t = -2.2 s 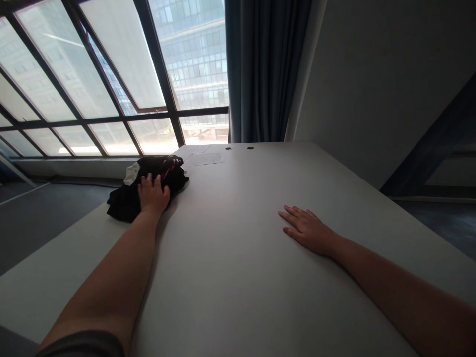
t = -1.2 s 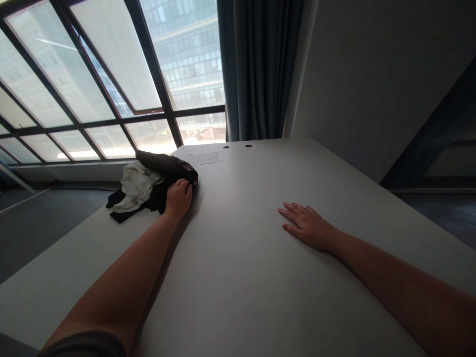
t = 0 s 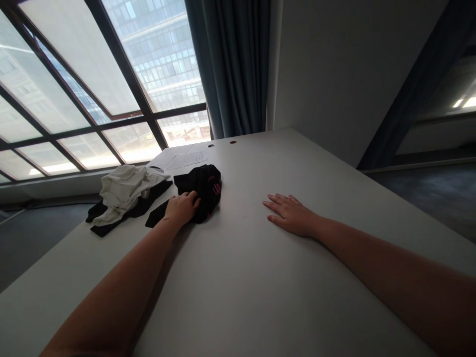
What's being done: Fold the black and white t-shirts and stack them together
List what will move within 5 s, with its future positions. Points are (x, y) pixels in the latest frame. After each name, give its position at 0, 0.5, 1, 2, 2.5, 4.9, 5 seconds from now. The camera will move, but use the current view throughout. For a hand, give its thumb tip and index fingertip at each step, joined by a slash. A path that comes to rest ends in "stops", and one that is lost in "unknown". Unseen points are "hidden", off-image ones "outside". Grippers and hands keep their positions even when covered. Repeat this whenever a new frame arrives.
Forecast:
black t-shirt with pink lettering: (199, 191) (230, 207) (238, 207) (260, 225) (245, 216) (237, 243) (237, 245)
left hand: (200, 199)/(196, 198) (239, 230)/(234, 226) (238, 228)/(244, 216) (247, 242)/(251, 230) (225, 216)/(219, 200) (185, 189)/(185, 190) unknown
right hand: (268, 217)/(262, 204) (282, 195)/(275, 188) (279, 196)/(268, 191) (283, 187)/(274, 182) (273, 205)/(270, 201) (311, 179)/(314, 170) (307, 179)/(312, 170)

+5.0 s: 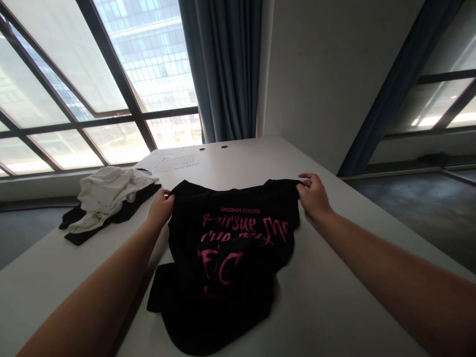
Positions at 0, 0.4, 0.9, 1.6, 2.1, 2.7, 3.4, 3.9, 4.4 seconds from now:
black t-shirt with pink lettering: (227, 250) (227, 254) (226, 260) (225, 255) (225, 259) (227, 257) (225, 248) (224, 245) (220, 247)
right hand: (294, 184)/(299, 177) (278, 193)/(276, 182) (292, 199)/(294, 191) (290, 184)/(292, 174) (277, 206)/(273, 196) (240, 200)/(236, 192) (233, 189)/(231, 181) (261, 179)/(259, 176) (288, 192)/(289, 192)

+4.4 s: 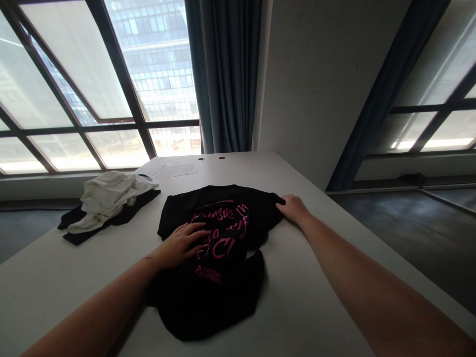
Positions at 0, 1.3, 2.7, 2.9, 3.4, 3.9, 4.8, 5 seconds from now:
black t-shirt with pink lettering: (214, 250) (222, 249) (227, 255) (225, 255) (227, 252) (227, 248) stops
left hand: (202, 244)/(210, 232) (170, 224)/(177, 219) (211, 193)/(208, 187) (212, 190)/(208, 184) (209, 187)/(207, 182) (206, 184)/(204, 180) (205, 185)/(204, 180) (208, 184)/(208, 179)
right hand: (277, 202)/(278, 202) (318, 190)/(315, 184) (268, 192)/(267, 189) (247, 194)/(247, 191) (241, 186)/(242, 181) (248, 189)/(248, 185) (307, 196)/(304, 193) (278, 196)/(281, 190)

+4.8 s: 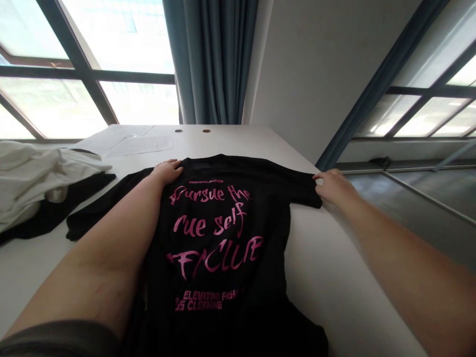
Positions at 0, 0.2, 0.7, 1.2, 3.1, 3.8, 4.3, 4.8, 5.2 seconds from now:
black t-shirt with pink lettering: (214, 248) (214, 248) (216, 247) (215, 249) outside (206, 299) (207, 277) (214, 277) (222, 267)
left hand: (183, 168)/(181, 161) (187, 167)/(187, 160) (195, 170)/(193, 162) (178, 177)/(181, 168) unknown
right hand: (316, 185)/(311, 180) (280, 185)/(283, 176) (277, 184)/(279, 177) (252, 209)/(246, 194) outside (297, 250)/(282, 231) (292, 197)/(287, 191) (311, 191)/(304, 189) (312, 186)/(304, 185)

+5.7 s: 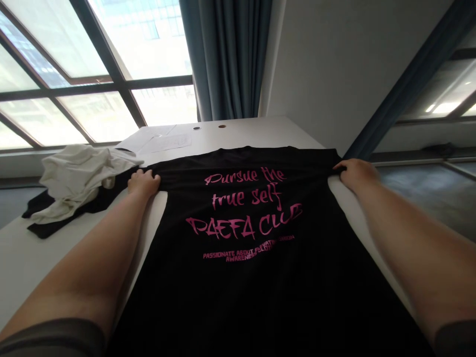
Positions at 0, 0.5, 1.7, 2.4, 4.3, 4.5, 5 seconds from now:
black t-shirt with pink lettering: (245, 234) (242, 234) (259, 271) (257, 292) (249, 246) stops
left hand: (160, 176)/(152, 172) (192, 181)/(192, 173) outside outside unknown
right hand: (341, 172)/(333, 169) (310, 175)/(306, 167) outside outside/(408, 350) (256, 155)/(261, 149) stops

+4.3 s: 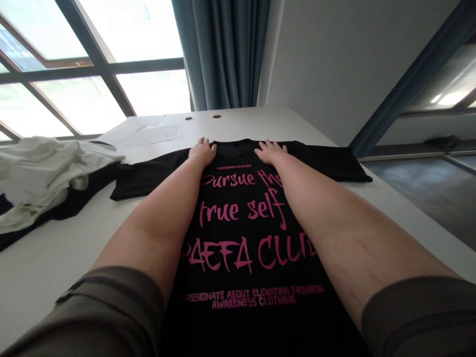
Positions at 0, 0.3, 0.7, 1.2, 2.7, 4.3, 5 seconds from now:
right hand: (253, 149)/(259, 142) (253, 149)/(259, 142) (254, 149)/(259, 142) (255, 149)/(259, 142) (299, 153)/(295, 148) (321, 155)/(323, 149) (321, 155)/(325, 149)

